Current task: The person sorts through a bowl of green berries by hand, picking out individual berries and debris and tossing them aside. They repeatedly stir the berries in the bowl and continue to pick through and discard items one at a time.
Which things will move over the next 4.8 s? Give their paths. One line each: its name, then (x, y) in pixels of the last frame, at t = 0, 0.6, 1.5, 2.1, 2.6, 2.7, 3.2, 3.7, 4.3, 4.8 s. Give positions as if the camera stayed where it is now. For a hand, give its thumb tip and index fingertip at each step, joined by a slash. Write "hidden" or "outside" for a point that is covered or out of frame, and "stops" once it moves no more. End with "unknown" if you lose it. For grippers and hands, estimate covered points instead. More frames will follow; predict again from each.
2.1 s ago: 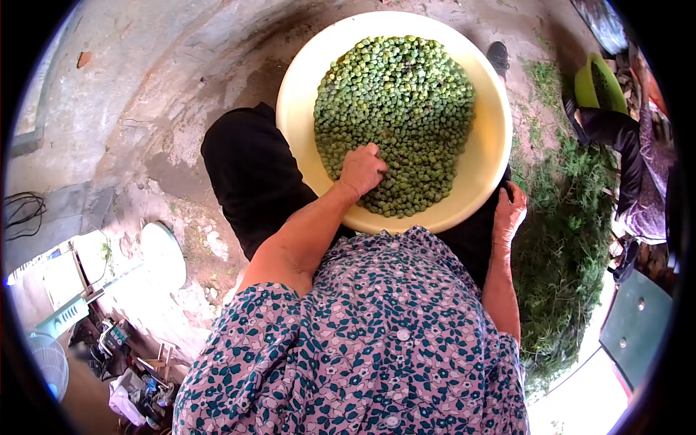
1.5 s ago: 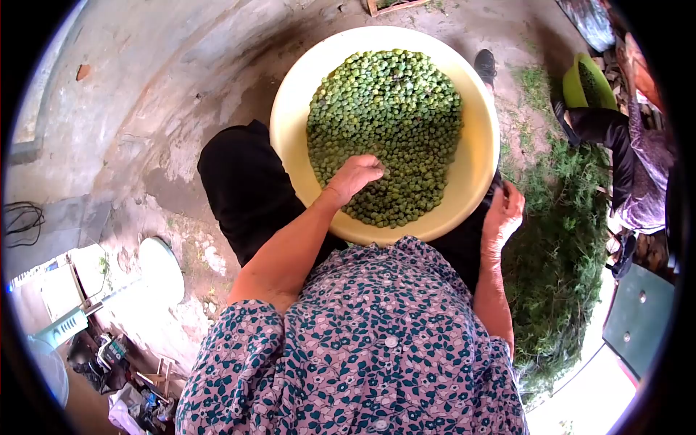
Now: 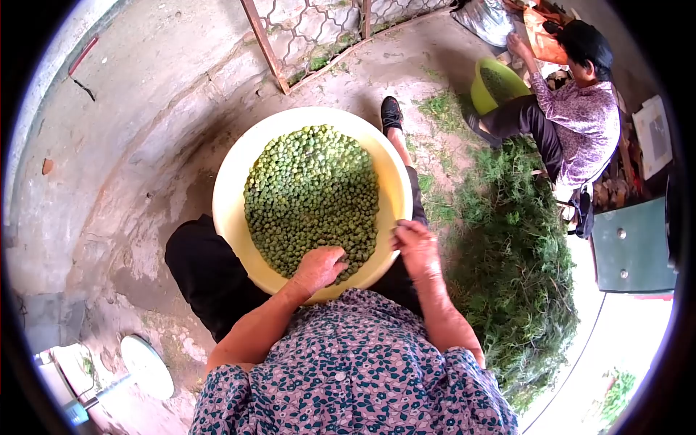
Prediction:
left hand: (344, 263)/(339, 256) (226, 206)/(209, 195) (235, 235)/(211, 216) (231, 223)/(208, 205) (232, 223)/(210, 201) (233, 222)/(210, 200) (235, 223)/(212, 199) (235, 222)/(213, 198) (221, 310)/(218, 277) outside
right hand: (399, 229)/(397, 223) (401, 217)/(413, 201) (396, 182)/(409, 166) (398, 187)/(412, 175) stops

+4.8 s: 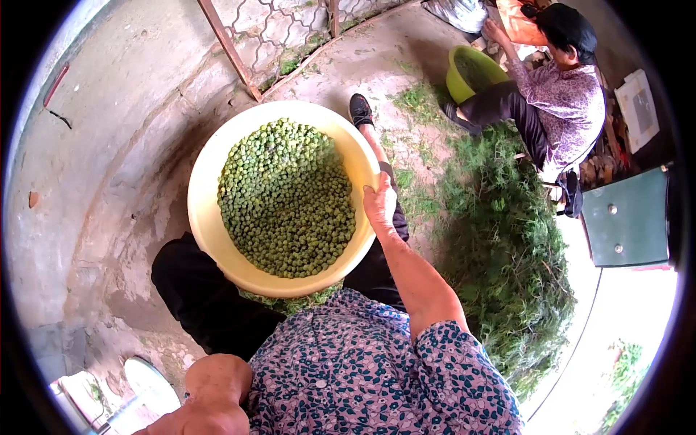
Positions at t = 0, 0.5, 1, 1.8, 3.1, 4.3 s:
right hand: (368, 186)/(383, 171) (366, 186)/(382, 170) (364, 193)/(382, 172) (324, 246)/(322, 231) (340, 137)/(336, 122) (352, 131)/(349, 119)

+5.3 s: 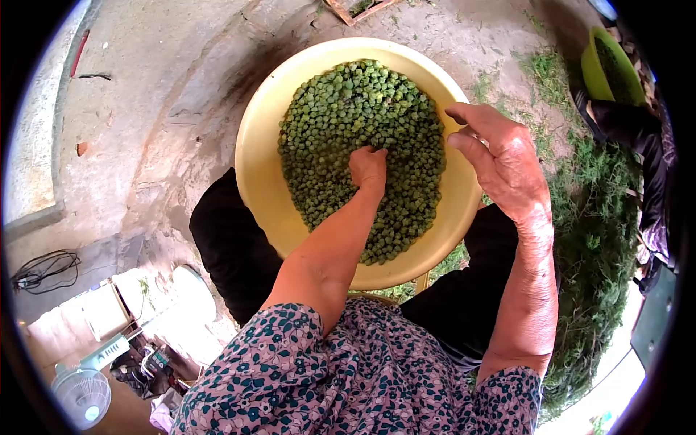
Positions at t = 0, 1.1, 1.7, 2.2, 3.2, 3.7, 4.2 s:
left hand: (383, 150)/(374, 152) (377, 240)/(379, 237) (408, 289)/(408, 284) (421, 272)/(426, 263) (400, 230)/(402, 206) (379, 268)/(382, 237) (377, 261)/(380, 237)
right hand: (456, 139)/(456, 112) (403, 191)/(395, 180) (428, 176)/(425, 154) (457, 154)/(454, 133) (490, 138)/(486, 122) (477, 169)/(476, 152) (375, 257)/(378, 251)

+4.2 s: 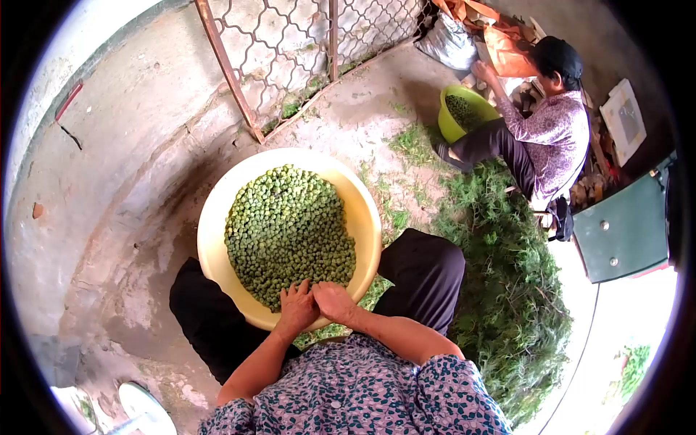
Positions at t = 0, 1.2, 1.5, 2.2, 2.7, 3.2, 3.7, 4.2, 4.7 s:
left hand: (321, 305)/(317, 286) (323, 304)/(317, 284) (322, 304)/(314, 282) (321, 305)/(313, 283) (317, 311)/(310, 291) (249, 240)/(243, 222) (211, 172)/(216, 171) (205, 160)/(212, 161) (203, 165)/(209, 165)
right hand: (318, 301)/(319, 296) (318, 297)/(318, 289) (315, 298)/(316, 291) (317, 298)/(317, 290) (318, 297)/(318, 292) (312, 302)/(314, 295) (300, 244)/(301, 232) (248, 275)/(252, 261) (306, 292)/(303, 283)

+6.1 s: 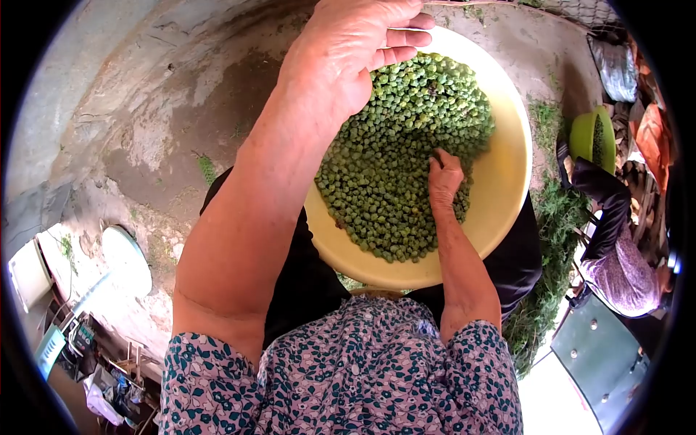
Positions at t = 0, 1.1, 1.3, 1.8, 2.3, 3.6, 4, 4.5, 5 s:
left hand: outside/(421, 6) (418, 0)/(422, 7) (421, 2)/(421, 10) (422, 1)/(424, 8) (420, 5)/(423, 12) (437, 3)/(438, 12) (423, 5)/(426, 11) (431, 10)/(430, 16) (424, 9)/(424, 13)
right hand: (433, 158)/(437, 150) (532, 180)/(535, 174) (540, 184)/(547, 174) (404, 155)/(416, 139) (381, 251)/(383, 232) (489, 175)/(486, 171) (486, 167)/(491, 157) (385, 190)/(399, 173) (409, 188)/(419, 170)

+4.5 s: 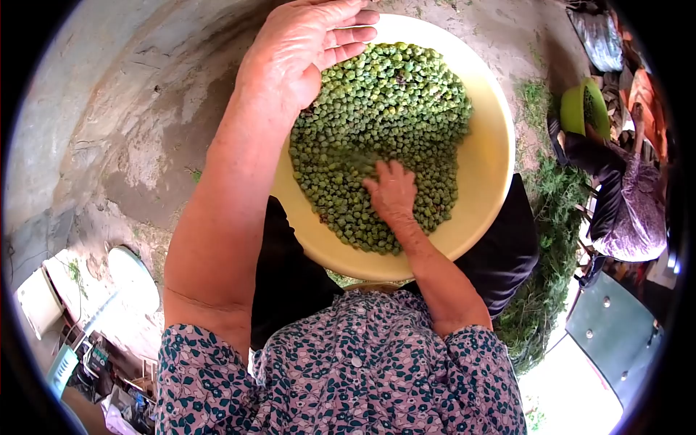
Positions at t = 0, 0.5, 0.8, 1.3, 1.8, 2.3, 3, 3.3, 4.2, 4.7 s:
left hand: outside/(363, 3) outside/(358, 3) outside/(365, 4) outside/(352, 3) outside/(366, 2) outside/(358, 2) outside/(360, 6) outside/(351, 0) outside outside
right hand: (367, 184)/(380, 166) (390, 179)/(398, 160) (354, 167)/(372, 143) (378, 178)/(383, 168) (408, 120)/(416, 120) (465, 145)/(466, 144) (369, 169)/(395, 144) (340, 219)/(342, 196) (397, 194)/(399, 179) (398, 146)/(401, 138)

